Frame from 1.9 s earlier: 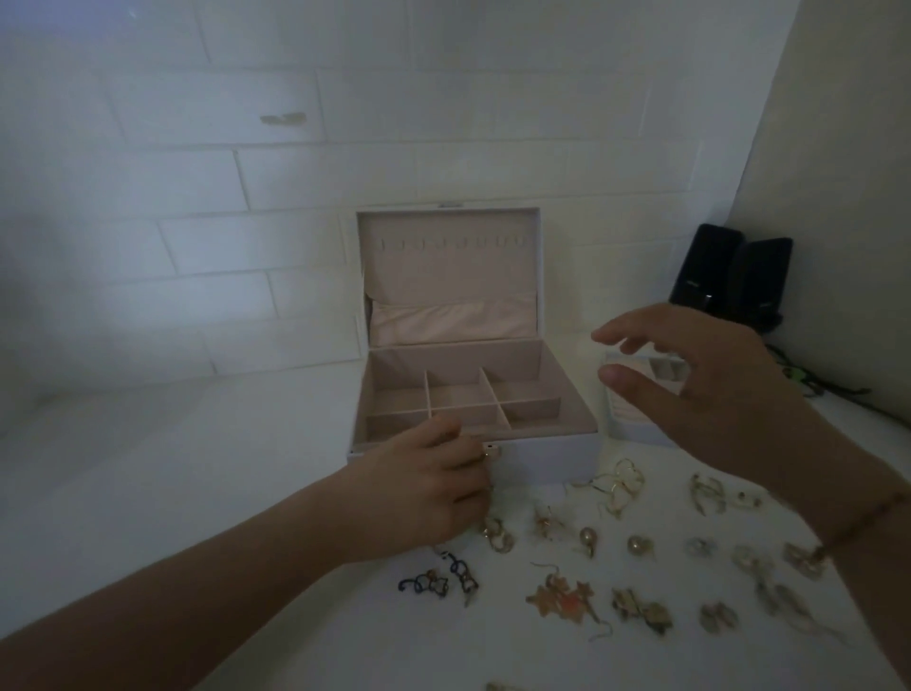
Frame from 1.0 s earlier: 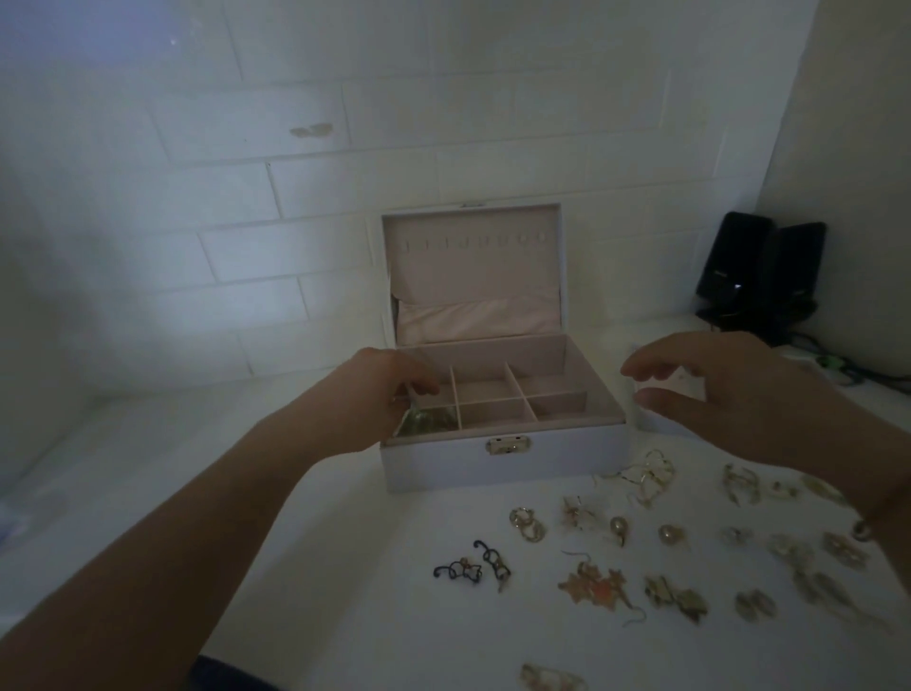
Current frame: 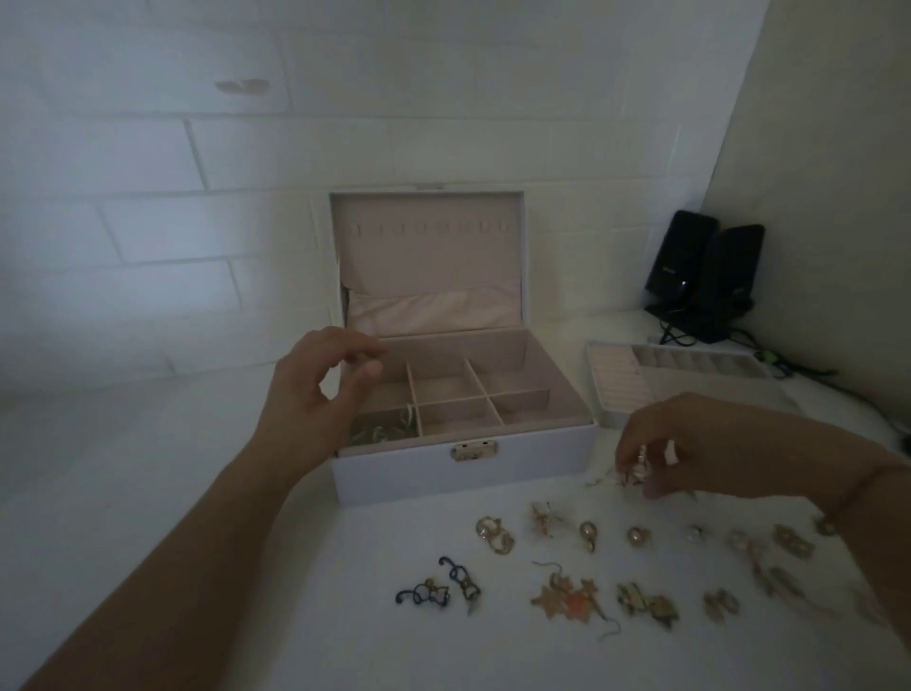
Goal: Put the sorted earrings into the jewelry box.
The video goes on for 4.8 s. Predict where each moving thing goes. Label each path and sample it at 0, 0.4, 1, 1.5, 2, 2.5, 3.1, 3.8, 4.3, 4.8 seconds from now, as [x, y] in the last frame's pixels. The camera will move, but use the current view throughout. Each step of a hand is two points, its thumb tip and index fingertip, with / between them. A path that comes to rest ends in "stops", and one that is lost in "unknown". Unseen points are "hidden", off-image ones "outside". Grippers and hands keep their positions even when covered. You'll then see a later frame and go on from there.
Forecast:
gold wire dangle earrings: [631, 472] [525, 399] [461, 421] stops
thin gold hoop earrings: [698, 479] [698, 479] [698, 479] [698, 479] [698, 479] [685, 480] [679, 475] [538, 368] [509, 410] [515, 417]
left hand: [375, 357]/[387, 352] [371, 351]/[384, 357] [370, 350]/[383, 361] [416, 412]/[424, 389] [437, 419]/[434, 402] [432, 420]/[429, 405] [433, 418]/[433, 406] [434, 421]/[442, 410] stops
right hand: [633, 493]/[618, 473] [540, 416]/[522, 392] [482, 420]/[462, 405] [748, 360]/[729, 357] [693, 472]/[679, 434] [677, 483]/[664, 467] [686, 465]/[663, 454] [566, 363]/[538, 356] [516, 407]/[498, 399] [767, 387]/[744, 376]

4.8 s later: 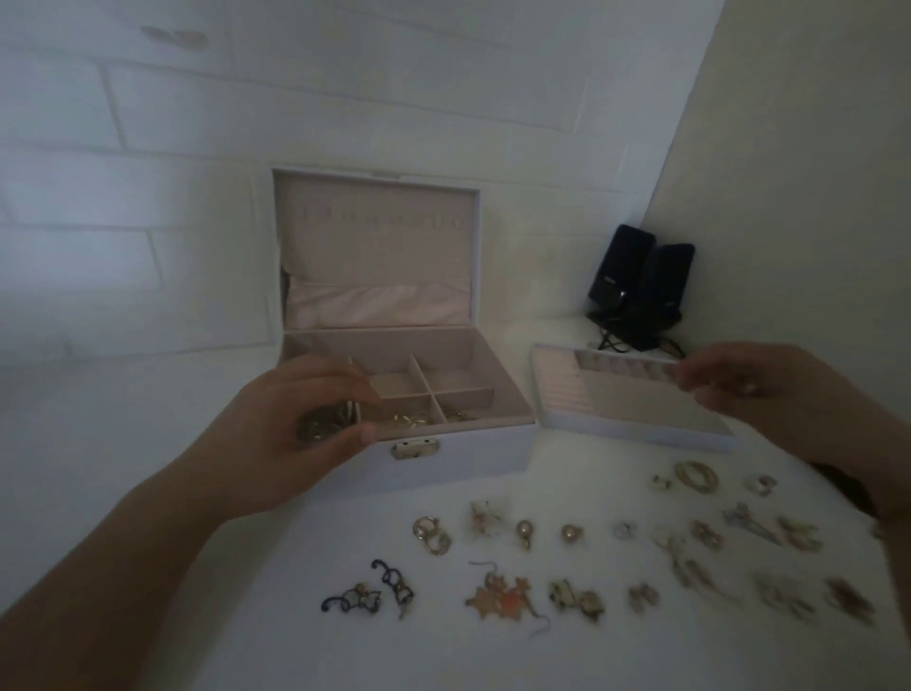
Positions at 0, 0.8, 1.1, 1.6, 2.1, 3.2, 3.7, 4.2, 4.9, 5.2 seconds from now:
thick gold hoop earrings: [696, 476] [702, 466] [635, 405] [508, 410] hidden hidden hidden hidden hidden hidden
pale flower earrings: [487, 519] [487, 519] [487, 519] [487, 519] [487, 519] [487, 519] [487, 519] [488, 524] [456, 353] [449, 387]
left hand: [377, 423]/[384, 407] [371, 419]/[375, 407] [375, 419]/[376, 407] [375, 419]/[379, 406] [372, 421]/[376, 407] [373, 421]/[375, 405] [376, 423]/[372, 410] [316, 344]/[332, 343] [304, 339]/[311, 341] [302, 340]/[309, 338]
right hand: [697, 394]/[679, 383] [683, 479]/[673, 465] [619, 427]/[608, 406] [505, 408]/[483, 429] [654, 481]/[629, 461] [648, 485]/[643, 473] [559, 555]/[525, 510] [475, 539]/[452, 513] [457, 343]/[448, 344] [452, 346]/[436, 334]

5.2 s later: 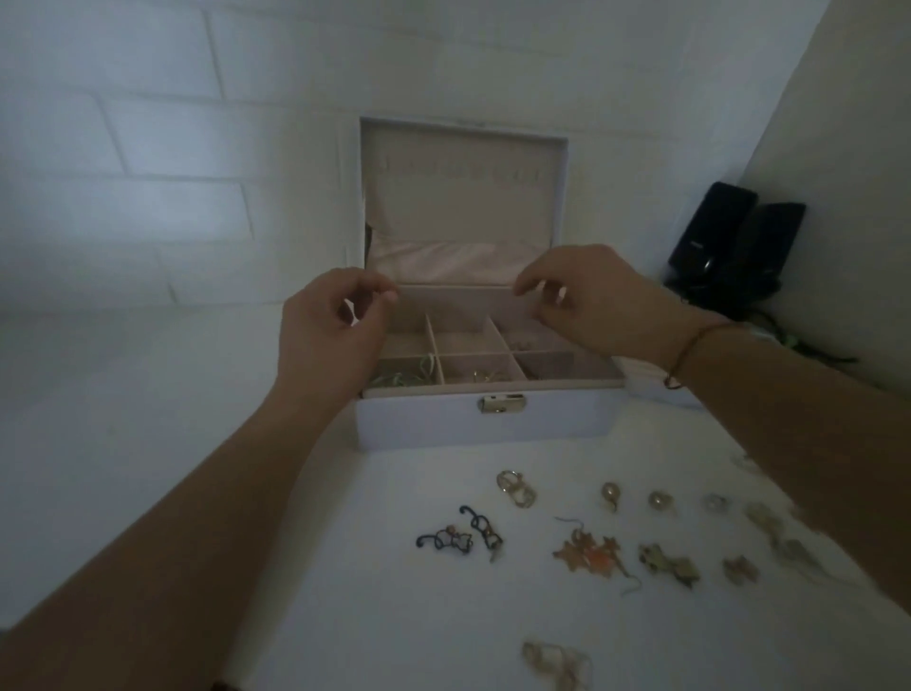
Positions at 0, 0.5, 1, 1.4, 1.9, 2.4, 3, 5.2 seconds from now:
orange star earrings: [589, 553] [588, 556] [568, 553] [565, 550] [547, 559] [544, 571] [553, 567] hidden
right hand: [534, 304]/[517, 290] [600, 587]/[551, 546] [582, 573]/[574, 556] [568, 568]/[544, 534] [545, 556]/[515, 541] [539, 580]/[530, 575] [539, 604]/[532, 587] unknown

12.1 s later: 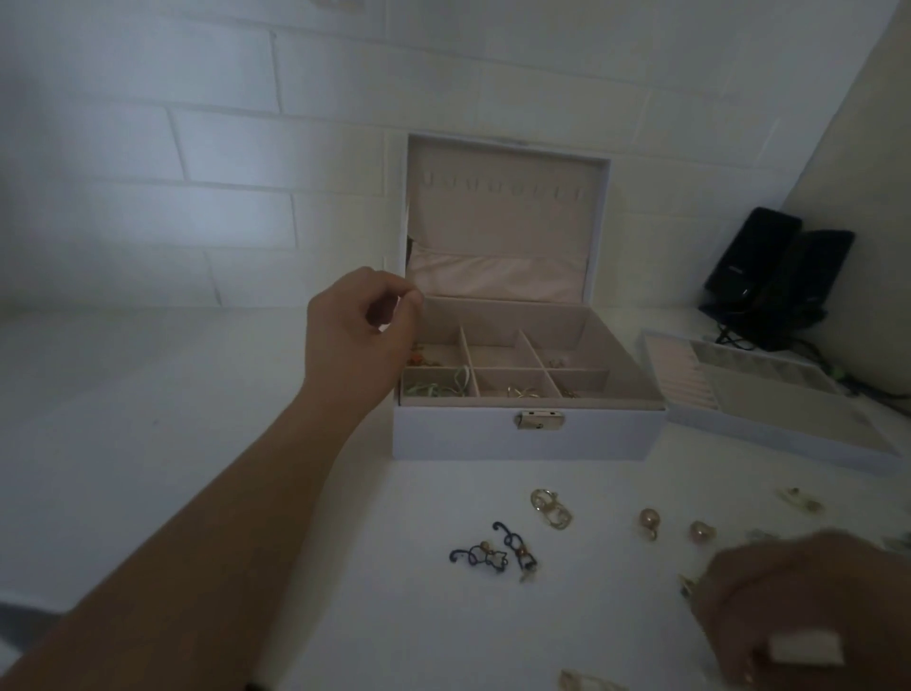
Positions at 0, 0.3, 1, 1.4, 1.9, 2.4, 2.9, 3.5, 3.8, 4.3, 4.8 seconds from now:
white jewelry box: [511, 362] [511, 362] [511, 362] [511, 362] [511, 362] [511, 362] [511, 362] [511, 362] [511, 362] [511, 356] [458, 348]
divided jewelry tray with flap: [762, 395] [762, 395] [762, 395] [762, 395] [762, 395] [762, 395] [762, 395] [762, 395] [762, 395] [776, 394] [722, 414]
gold flower pearl earrings: hidden [533, 354] [476, 349] [450, 347] stops
black cat earrings: [497, 553] [497, 553] [497, 553] [497, 553] [497, 553] [503, 559] [476, 558] [501, 338] [503, 349] stops
left hand: [406, 295]/[416, 301] [403, 296]/[409, 306] [400, 292]/[405, 302] [404, 294]/[409, 303] [408, 312]/[417, 320] [400, 305]/[409, 314] [401, 298]/[411, 307] [419, 305]/[424, 314] [445, 324]/[434, 337] [493, 417]/[427, 405] [439, 403]/[410, 390]

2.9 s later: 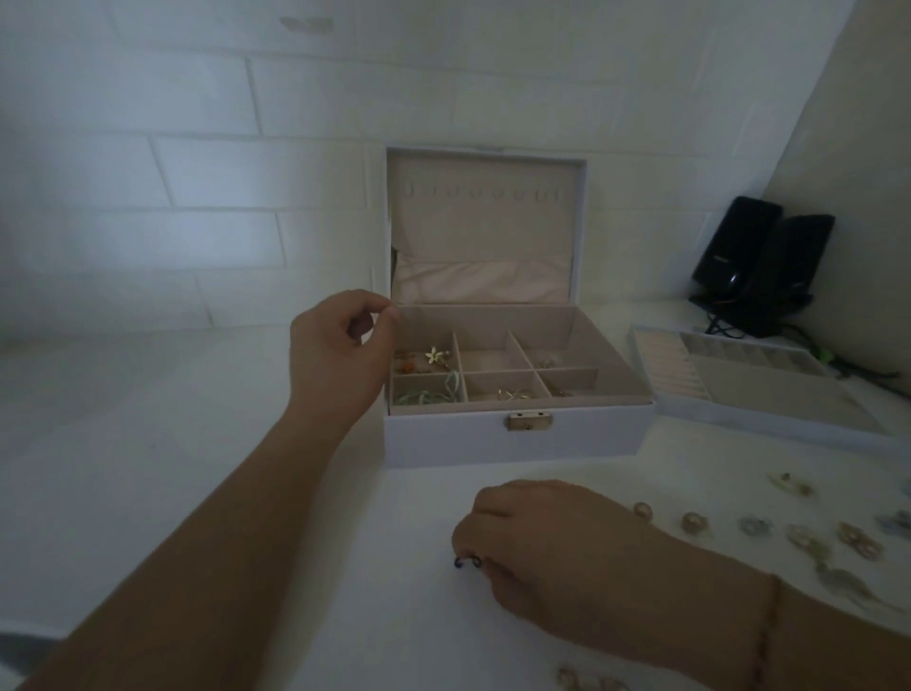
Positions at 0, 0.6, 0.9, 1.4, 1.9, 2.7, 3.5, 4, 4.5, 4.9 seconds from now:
white jewelry box: [503, 363] [503, 363] [503, 363] [499, 359] [446, 354] [432, 354] stops
divided jewelry tray with flap: [754, 382] [754, 382] [754, 382] [761, 381] [708, 403] [754, 415] [733, 410] stops
black cat earrings: [470, 560] [487, 341] [488, 353] stops
small gold stud earrings: [791, 484] [791, 484] [791, 484] [791, 484] [791, 484] [791, 484] [791, 484] [734, 487] [776, 370] hidden
left hand: [387, 309]/[397, 317] [404, 314]/[410, 323] [429, 332]/[420, 345] [480, 421]/[416, 412] [425, 411]/[399, 399] [636, 381]/[607, 280] [610, 389]/[586, 370] [631, 409]/[613, 400] stops
right hand: [485, 565]/[449, 548] [485, 333]/[478, 328] [598, 306]/[597, 301] [827, 455]/[830, 416] [816, 453]/[801, 420] [769, 326]/[728, 309] [771, 470]/[752, 464] [731, 472]/[711, 468] [773, 365]/[773, 372] [846, 365]/[839, 366]

